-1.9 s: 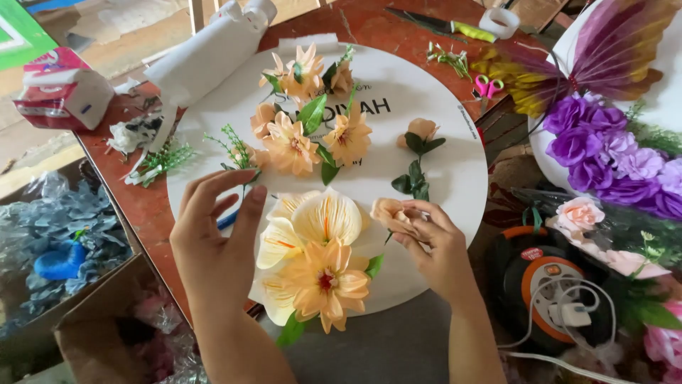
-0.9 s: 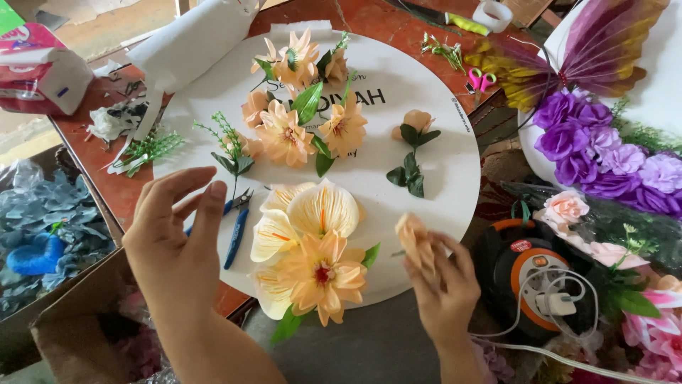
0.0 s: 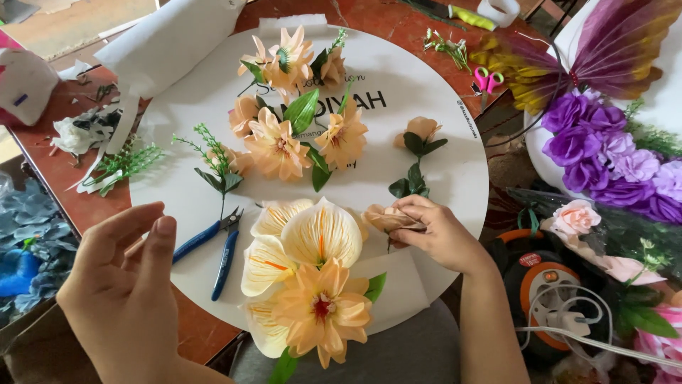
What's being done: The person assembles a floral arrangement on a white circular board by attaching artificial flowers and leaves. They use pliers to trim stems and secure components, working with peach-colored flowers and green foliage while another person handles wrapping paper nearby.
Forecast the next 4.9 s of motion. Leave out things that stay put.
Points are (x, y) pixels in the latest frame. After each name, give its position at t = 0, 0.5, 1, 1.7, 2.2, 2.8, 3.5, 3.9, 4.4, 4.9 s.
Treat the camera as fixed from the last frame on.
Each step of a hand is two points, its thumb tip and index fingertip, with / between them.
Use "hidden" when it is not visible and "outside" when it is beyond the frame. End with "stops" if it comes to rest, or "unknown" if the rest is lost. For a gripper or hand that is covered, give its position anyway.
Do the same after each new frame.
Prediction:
large peach artificial rose: (388, 220) (379, 232) (375, 255) (376, 252) (367, 261) (369, 255) (368, 259) (368, 257) stops
left hand: (165, 219)/(154, 208) (158, 220)/(145, 211) (153, 224)/(141, 214) (154, 224)/(143, 216) (156, 221)/(146, 211) (155, 222)/(145, 212) (163, 225)/(154, 213) (290, 229)/(293, 243) (306, 237)/(316, 227) (288, 227)/(291, 206)
right hand: (393, 235)/(385, 225) (383, 249)/(380, 243) (384, 265)/(377, 261) (376, 271)/(376, 241) (372, 276)/(363, 268) (369, 275)/(374, 228) (383, 280)/(359, 259) (390, 252)/(376, 248) (407, 237)/(394, 224) (374, 249)/(368, 228)

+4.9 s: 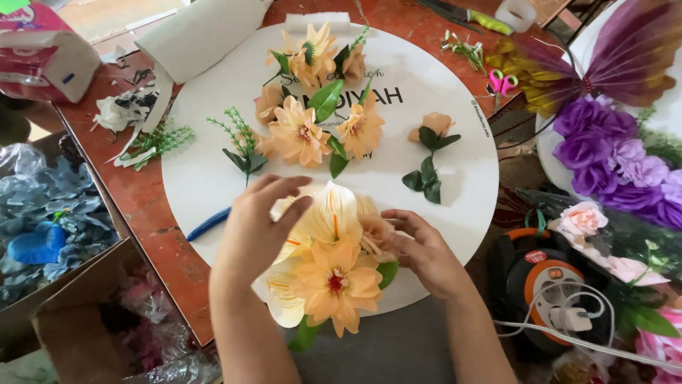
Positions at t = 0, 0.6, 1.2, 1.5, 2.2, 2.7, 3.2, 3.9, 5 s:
large peach artificial rose: (378, 237) (397, 223) (388, 240) (385, 239) (408, 204) (445, 171) (436, 175) (476, 174) (543, 207)
blue-handled cutting pliers: (217, 221) (217, 221) (217, 221) (217, 221) (217, 221) (217, 221) (217, 221) (240, 215) (456, 239)
left hand: (310, 204)/(313, 185) (289, 204)/(289, 185) (284, 205)/(281, 184) (281, 204)/(280, 185) (282, 204)/(281, 182) (402, 209)/(397, 208) (393, 211)/(398, 212) (246, 228)/(236, 231) (442, 305)/(426, 272)
right hand: (387, 232)/(382, 215) (393, 232)/(402, 203) (375, 243)/(382, 229) (371, 243)/(378, 227) (420, 204)/(418, 184) (462, 187)/(456, 149) (417, 215)/(446, 149) (447, 188)/(477, 164) (498, 208)/(556, 187)

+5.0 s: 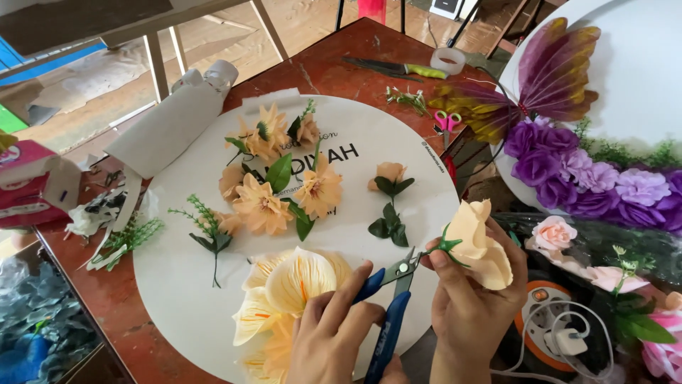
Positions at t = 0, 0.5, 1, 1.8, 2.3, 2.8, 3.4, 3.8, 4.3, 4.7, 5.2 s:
large peach artificial rose: (476, 244) (483, 249) (485, 260) (481, 267) (493, 273) (454, 246) (436, 233) (442, 239) (446, 241) (440, 236) (431, 227)
blue-handled cutting pliers: (388, 297) (388, 303) (378, 310) (385, 317) (395, 318) (373, 289) (359, 287) (358, 284) (367, 283) (360, 282) (355, 279)
left hand: (400, 362)/(383, 328) (391, 358)/(377, 278) (381, 352)/(364, 293) (395, 356)/(369, 299) (376, 337)/(375, 301) (374, 333)/(365, 274) (356, 334)/(357, 270) (356, 331)/(354, 270) (363, 328)/(364, 270) (354, 330)/(356, 268) (348, 326)/(353, 265)
right hand: (438, 252)/(486, 223) (442, 256)/(494, 230) (443, 269)/(493, 253) (435, 276)/(490, 260) (449, 272)/(503, 269) (413, 257)/(458, 239) (405, 250)/(439, 222) (412, 249)/(442, 234) (413, 250)/(448, 235) (410, 247)/(441, 229) (403, 238)/(429, 217)

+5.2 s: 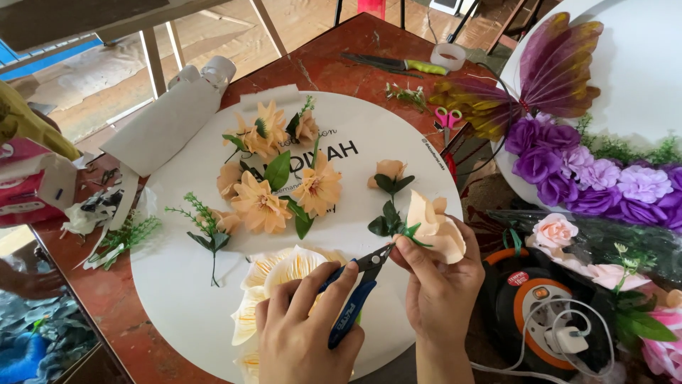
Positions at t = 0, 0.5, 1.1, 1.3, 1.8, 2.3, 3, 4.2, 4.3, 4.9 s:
large peach artificial rose: (433, 227) (434, 227) (435, 233) (435, 233) (430, 224) (421, 221) (444, 225) (440, 217) (440, 217) (407, 225)
blue-handled cutting pliers: (355, 282) (355, 282) (356, 282) (354, 283) (348, 276) (347, 273) (367, 277) (194, 283) (186, 282) (206, 293)
left hand: (348, 328)/(353, 267) (344, 323)/(354, 268) (345, 327)/(353, 268) (342, 328)/(352, 270) (344, 309)/(354, 262) (340, 304)/(353, 259) (371, 302)/(378, 272) (227, 294)/(220, 248) (221, 296)/(203, 249) (235, 308)/(225, 271)
right hand: (404, 238)/(431, 217) (404, 239)/(430, 218) (406, 243)/(441, 220) (404, 244)/(412, 242) (403, 236)/(429, 214) (395, 232)/(422, 213) (415, 230)/(447, 217) (413, 225)/(444, 210) (412, 224)/(444, 211) (393, 238)/(405, 218)

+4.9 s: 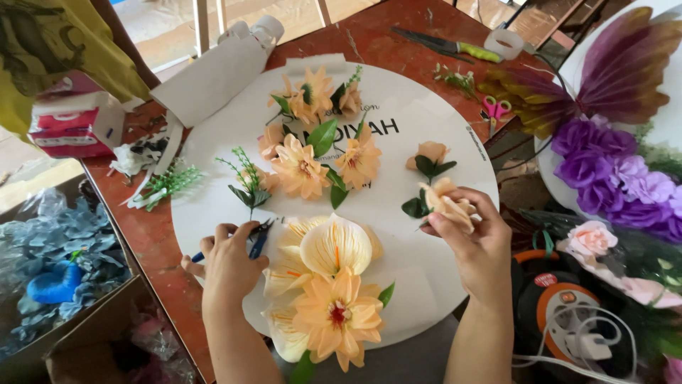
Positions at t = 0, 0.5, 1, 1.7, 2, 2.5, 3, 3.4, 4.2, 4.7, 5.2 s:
large peach artificial rose: (449, 205) (394, 242) (392, 256) (385, 265) (385, 268) (391, 263) (392, 273) (396, 258) (383, 273) stops
left hand: (264, 263)/(256, 227) (259, 261)/(254, 224) (259, 259)/(252, 223) (259, 259)/(250, 224) (259, 259)/(252, 224) (261, 258)/(250, 224) (291, 239)/(279, 212) (316, 259)/(328, 257) (295, 246)/(300, 231) (291, 246)/(290, 231) (279, 245)/(278, 227)
right hand: (433, 215)/(448, 197) (387, 257)/(386, 242) (387, 267)/(386, 262) (383, 275)/(385, 271) (386, 283)/(385, 278) (412, 249)/(410, 222) (391, 275)/(380, 242) (391, 259)/(381, 244) (380, 274)/(372, 276) (379, 267)/(373, 259) (387, 263)/(377, 246)

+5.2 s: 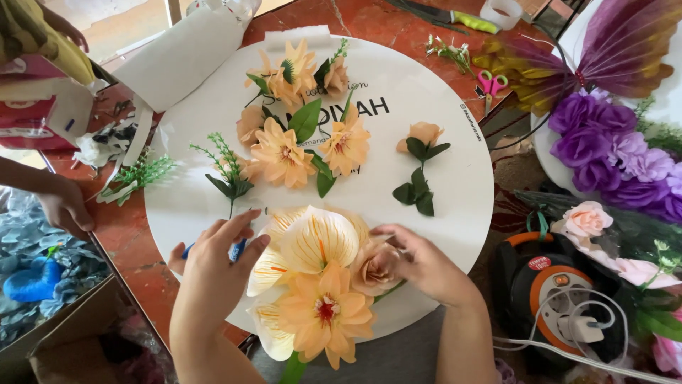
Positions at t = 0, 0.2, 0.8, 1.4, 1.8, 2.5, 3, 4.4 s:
large peach artificial rose: (376, 268) (377, 265) (377, 265) (377, 265) (377, 265) (377, 265) (377, 265) (374, 251)
dark green leaf sprig: (415, 192) (415, 192) (415, 192) (415, 192) (415, 192) (409, 189) (408, 250) (247, 237)
left hand: (262, 239)/(261, 219) (241, 223)/(238, 214) (220, 252)/(227, 243) (269, 285)/(292, 274) (202, 230)/(206, 227) (230, 251)/(228, 235) (411, 282)/(397, 272) (254, 257)/(244, 250)
right hand: (378, 256)/(368, 236) (387, 277)/(379, 228) (380, 265)/(378, 232) (399, 230)/(395, 216) (433, 210)/(424, 193) (418, 210)/(416, 205) (409, 281)/(420, 272) (383, 234)/(369, 240)

